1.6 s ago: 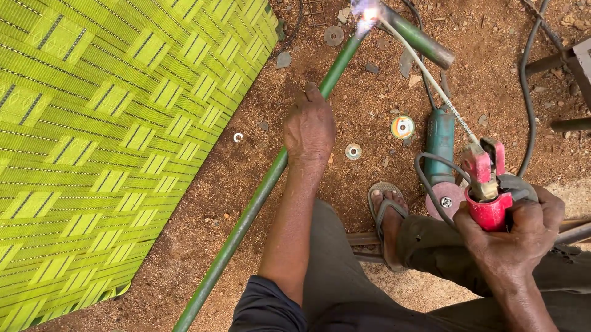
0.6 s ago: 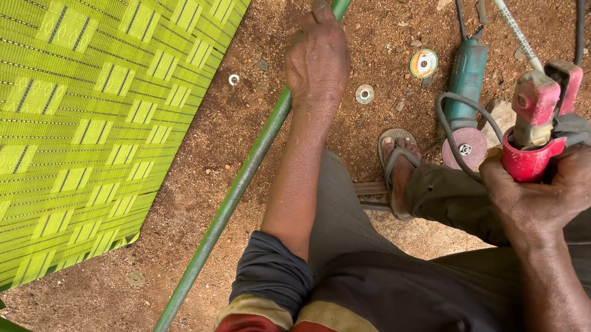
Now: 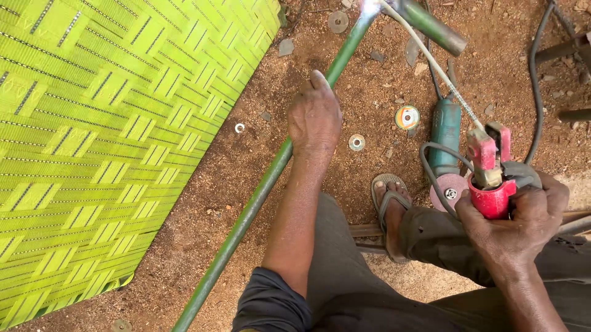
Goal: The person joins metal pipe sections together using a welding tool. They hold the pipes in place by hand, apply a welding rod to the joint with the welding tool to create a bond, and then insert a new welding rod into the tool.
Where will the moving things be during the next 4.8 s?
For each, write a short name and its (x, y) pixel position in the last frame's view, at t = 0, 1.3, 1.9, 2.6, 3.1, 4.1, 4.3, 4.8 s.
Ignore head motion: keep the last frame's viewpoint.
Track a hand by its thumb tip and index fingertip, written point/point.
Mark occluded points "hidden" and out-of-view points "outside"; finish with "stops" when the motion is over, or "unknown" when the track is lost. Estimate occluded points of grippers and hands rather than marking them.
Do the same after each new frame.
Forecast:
left hand: (326, 89)/(308, 76) (317, 78)/(310, 78) (325, 80)/(310, 68) stops
right hand: (472, 195)/(500, 188) (476, 195)/(494, 186) (474, 186)/(493, 182) (484, 198)/(501, 193) (478, 192)/(493, 187) (483, 192)/(503, 188) (480, 193)/(499, 189) (478, 193)/(494, 190)

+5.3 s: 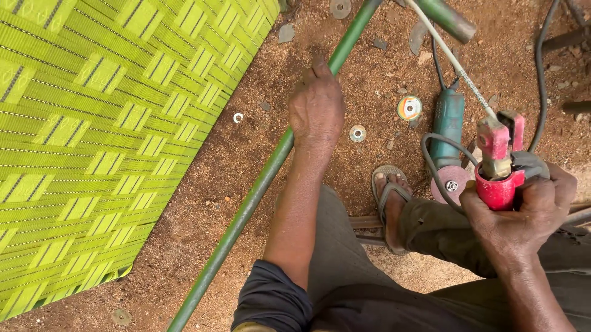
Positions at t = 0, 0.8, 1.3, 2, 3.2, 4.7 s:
left hand: (328, 75)/(311, 60) (327, 81)/(313, 74) (325, 81)/(315, 76) (327, 86)/(312, 71) stops
right hand: (482, 188)/(507, 179) (485, 193)/(518, 196) (479, 192)/(510, 190) (475, 190)/(506, 186) (478, 194)/(512, 189) (470, 195)/(510, 184)

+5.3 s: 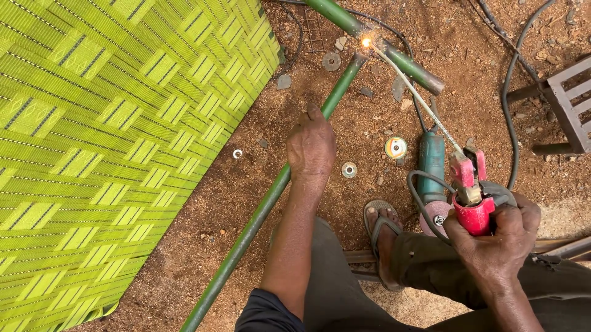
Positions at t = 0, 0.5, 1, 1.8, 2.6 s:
left hand: (320, 122)/(305, 108) (318, 110)/(306, 108) (317, 108)/(311, 111) (321, 114)/(305, 102) (324, 118)/(304, 107)
right hand: (455, 215)/(488, 207) (475, 212)/(494, 205) (463, 212)/(479, 202) stops

